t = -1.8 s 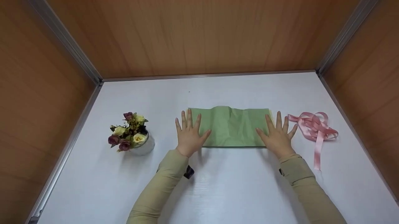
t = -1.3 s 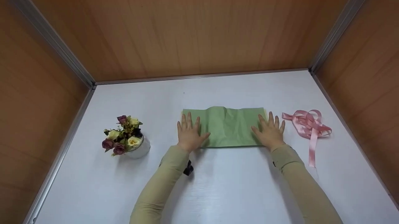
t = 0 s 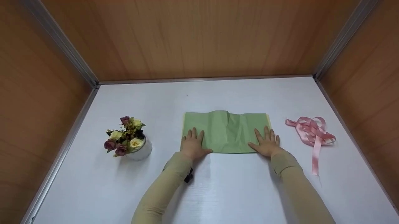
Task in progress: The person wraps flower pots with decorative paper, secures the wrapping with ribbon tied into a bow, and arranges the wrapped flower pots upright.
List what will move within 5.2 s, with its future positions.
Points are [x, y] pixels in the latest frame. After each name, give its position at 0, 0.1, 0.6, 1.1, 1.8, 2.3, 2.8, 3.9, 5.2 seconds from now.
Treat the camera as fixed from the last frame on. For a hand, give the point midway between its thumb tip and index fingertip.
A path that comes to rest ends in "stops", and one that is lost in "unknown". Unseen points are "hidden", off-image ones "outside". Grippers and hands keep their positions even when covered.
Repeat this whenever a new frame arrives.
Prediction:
green and tan wrapping paper: [226, 132] [226, 132] [227, 133] [227, 133] [229, 133] [230, 132] [230, 132] [226, 140] [232, 140]

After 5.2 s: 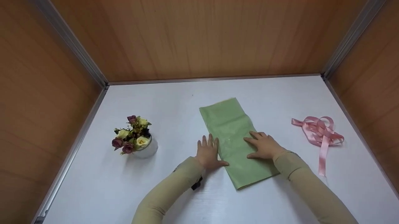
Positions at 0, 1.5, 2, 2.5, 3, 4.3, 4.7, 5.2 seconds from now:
green and tan wrapping paper: [236, 139] [268, 147] stops
left hand: [220, 151] [247, 155] unknown
right hand: [243, 148] [273, 157] [274, 153] [286, 139] [285, 141] [287, 137] [281, 133] [268, 132]

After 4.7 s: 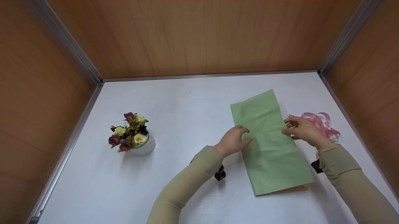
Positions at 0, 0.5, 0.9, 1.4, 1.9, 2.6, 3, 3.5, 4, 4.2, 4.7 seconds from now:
green and tan wrapping paper: [269, 142] [267, 143] [264, 146] [259, 145] [256, 147] [239, 147] stops
left hand: [248, 136] [259, 129] [256, 127] [245, 129] [229, 130] [196, 141] [188, 146] [188, 150] [188, 147] [188, 147] [188, 131]
right hand: [279, 129] [266, 128] [255, 130] [259, 133] [270, 148] stops

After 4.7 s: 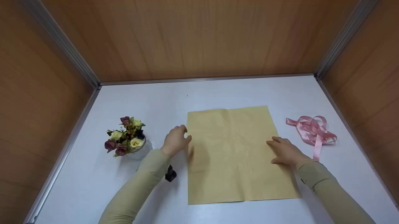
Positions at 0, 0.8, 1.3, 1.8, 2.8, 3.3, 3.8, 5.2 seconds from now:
white pot of roses: [130, 139] [130, 139] [130, 139] [130, 139] [132, 138] [131, 139] [147, 131] [229, 129]
left hand: [185, 135] [112, 111] [97, 140] [125, 147] [121, 135] [122, 133] [145, 127] [228, 131]

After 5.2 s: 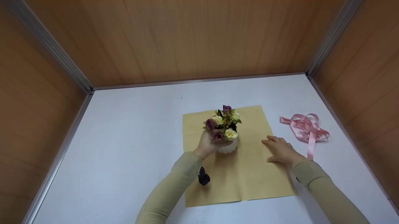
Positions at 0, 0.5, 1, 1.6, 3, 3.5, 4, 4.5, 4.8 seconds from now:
white pot of roses: [224, 130] [230, 132] [234, 134] [233, 135] [232, 133] [232, 133] [232, 132] [237, 129] [245, 124]
left hand: [223, 131] [228, 133] [231, 134] [222, 136] [219, 150] [220, 149] [220, 150] [220, 141] [226, 131]
right hand: [262, 151] [261, 151] [261, 151] [262, 151] [236, 154] [224, 147] [224, 143] [222, 139] [228, 133]

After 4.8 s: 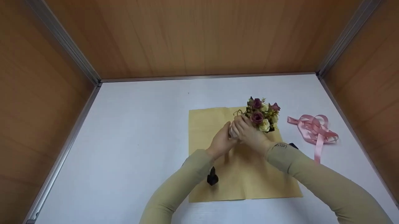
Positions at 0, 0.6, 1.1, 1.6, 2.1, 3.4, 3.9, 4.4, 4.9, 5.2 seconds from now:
white pot of roses: [253, 123] [268, 126] [277, 132] [278, 134] stops
left hand: [232, 129] [243, 129] [251, 133] [254, 134] [256, 135] [244, 134] [206, 130] [190, 131] [185, 134] [185, 135]
right hand: [235, 131] [252, 129] [259, 135] [261, 136] [260, 138] [255, 125] stops

